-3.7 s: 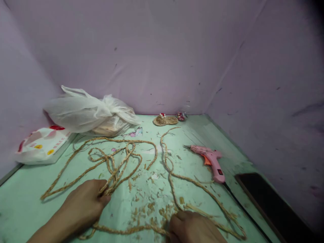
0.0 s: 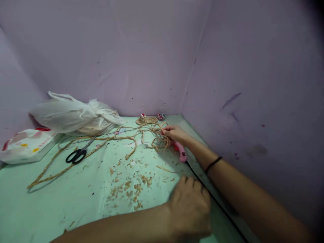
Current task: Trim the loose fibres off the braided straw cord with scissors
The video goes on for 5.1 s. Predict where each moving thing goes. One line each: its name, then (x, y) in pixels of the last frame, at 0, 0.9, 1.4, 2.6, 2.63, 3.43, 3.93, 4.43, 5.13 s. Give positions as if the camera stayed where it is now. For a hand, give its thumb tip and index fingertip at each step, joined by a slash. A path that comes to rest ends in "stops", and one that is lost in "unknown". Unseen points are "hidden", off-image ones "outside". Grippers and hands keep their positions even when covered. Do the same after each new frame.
braided straw cord: (154, 135) (135, 155) (136, 155) (122, 159) (122, 160) (126, 161) (110, 159) (109, 161) (118, 160)
left hand: (209, 211)/(205, 198) (125, 156)/(127, 160) (127, 156)/(128, 161) (118, 148)/(121, 151) (118, 148)/(121, 150) (130, 158)/(129, 165) unknown
right hand: (161, 131)/(162, 134) (187, 163)/(180, 149) (185, 161)/(179, 148) (129, 188)/(134, 193) (129, 190)/(134, 195) (128, 191)/(133, 204) (126, 206)/(134, 220) (123, 206)/(129, 222) (124, 203)/(120, 206)

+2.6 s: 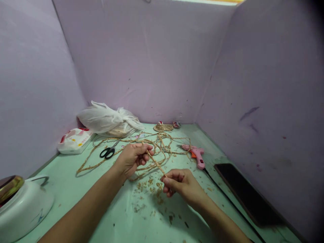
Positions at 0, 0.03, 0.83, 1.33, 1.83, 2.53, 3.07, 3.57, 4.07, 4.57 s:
braided straw cord: (153, 155) (153, 155) (155, 157) (143, 154) (141, 156) (150, 156) (150, 156) (152, 152) (151, 150) (157, 150)
black-handled scissors: (110, 150) (110, 150) (110, 150) (110, 150) (110, 150) (110, 150) (110, 150) (110, 150) (111, 150) (107, 143)
left hand: (151, 146)/(152, 149) (150, 146)/(151, 148) (158, 156)/(158, 161) unknown
right hand: (161, 178)/(163, 184) (161, 179)/(164, 185) (159, 181)/(161, 194) (159, 192)/(164, 206) (156, 192)/(159, 208) (159, 188)/(153, 192) (160, 187)/(154, 194) (161, 178)/(156, 177) (161, 177)/(157, 176) (164, 176)/(158, 172)

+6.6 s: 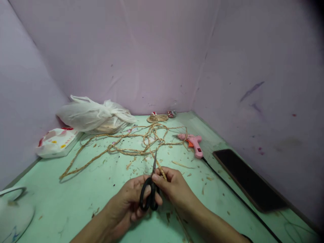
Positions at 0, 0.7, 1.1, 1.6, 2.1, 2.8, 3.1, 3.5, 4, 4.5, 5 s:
braided straw cord: (151, 144) (149, 146) (144, 148) (144, 148) (145, 147) (151, 145) (153, 145) (153, 146) (155, 147) (152, 148) (147, 153)
black-handled scissors: (152, 182) (146, 177) (148, 180) (146, 182) (125, 163) (79, 163) (79, 163) (79, 163) (80, 163) (72, 169) (72, 169)
left hand: (153, 184)/(157, 184) (141, 194)/(147, 168) (141, 198)/(147, 171) (136, 198)/(146, 174) (121, 174)/(124, 163) (77, 172)/(75, 173) (77, 170)/(74, 172) (78, 169)/(75, 173) (80, 168)/(73, 173) (139, 181)/(139, 188) (143, 195)/(141, 202)
right hand: (151, 174)/(156, 180) (161, 168)/(155, 162) (160, 175)/(156, 178) (161, 176)/(157, 180) (162, 169)/(160, 165) (164, 169)/(161, 156) (164, 170)/(160, 156) (163, 171)/(160, 157) (163, 171)/(161, 158) (166, 170)/(168, 155) (166, 165)/(173, 150)

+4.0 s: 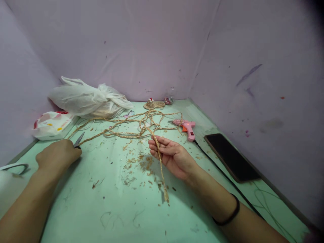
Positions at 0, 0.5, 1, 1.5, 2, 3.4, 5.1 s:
braided straw cord: (149, 128) (147, 129) (141, 134) (130, 135) (139, 131) (139, 129) (137, 132)
black-handled scissors: (77, 144) (70, 150) (70, 150) (70, 150) (73, 144) (137, 169) (134, 176)
left hand: (77, 149)/(71, 154) (134, 158)/(134, 165) (137, 168)/(135, 174) (128, 157)/(130, 166) (74, 153)/(70, 154) (141, 185)/(144, 184) (135, 192)/(145, 186)
right hand: (157, 149)/(154, 138) (159, 148)/(162, 135) (160, 144)/(167, 132) (141, 170)/(138, 171) (150, 148)/(149, 151) (150, 150)/(152, 158) (148, 159)/(154, 169)

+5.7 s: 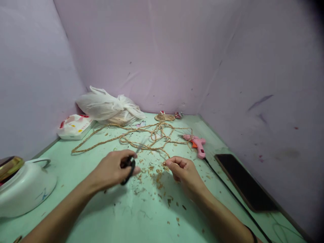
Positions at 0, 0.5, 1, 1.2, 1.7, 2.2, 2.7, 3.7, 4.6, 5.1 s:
braided straw cord: (154, 142) (155, 140) (155, 140) (156, 140) (158, 140) (157, 138) (147, 141) (153, 144) (160, 139) (154, 134)
black-handled scissors: (133, 161) (148, 176) (138, 162) (106, 144) (91, 146) stops
left hand: (135, 166)/(134, 161) (139, 187)/(149, 186) (131, 169)/(138, 168) (104, 148)/(104, 144) (154, 156)/(153, 161) (156, 145)/(150, 154) (132, 126)/(126, 135) (156, 147)/(150, 154) (161, 156)/(159, 160) (169, 140)/(168, 131)
right hand: (165, 161)/(165, 166) (167, 165)/(164, 168) (167, 162)/(164, 165) (169, 157)/(164, 158) (164, 163)/(162, 154) (162, 163)/(160, 168) (164, 162)/(162, 168) (167, 159)/(165, 161) (171, 155)/(169, 158) unknown

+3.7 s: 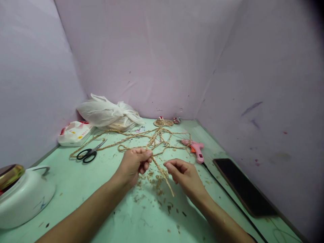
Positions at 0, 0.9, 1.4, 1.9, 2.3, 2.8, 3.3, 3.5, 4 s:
braided straw cord: (153, 150) (159, 145) (153, 139) (134, 129) (148, 127) (141, 125) (137, 129) (138, 129) (133, 120)
pink hot glue gun: (196, 148) (196, 148) (196, 148) (196, 148) (196, 148) (196, 144) (197, 134) (194, 136) (196, 143)
left hand: (155, 152)/(150, 160) (161, 161)/(159, 166) (168, 145)/(167, 137) (142, 110)/(140, 112) (178, 163)/(179, 168) (139, 127)/(136, 132) (137, 137)/(135, 140) (137, 136)/(134, 142) (131, 121)/(129, 129)

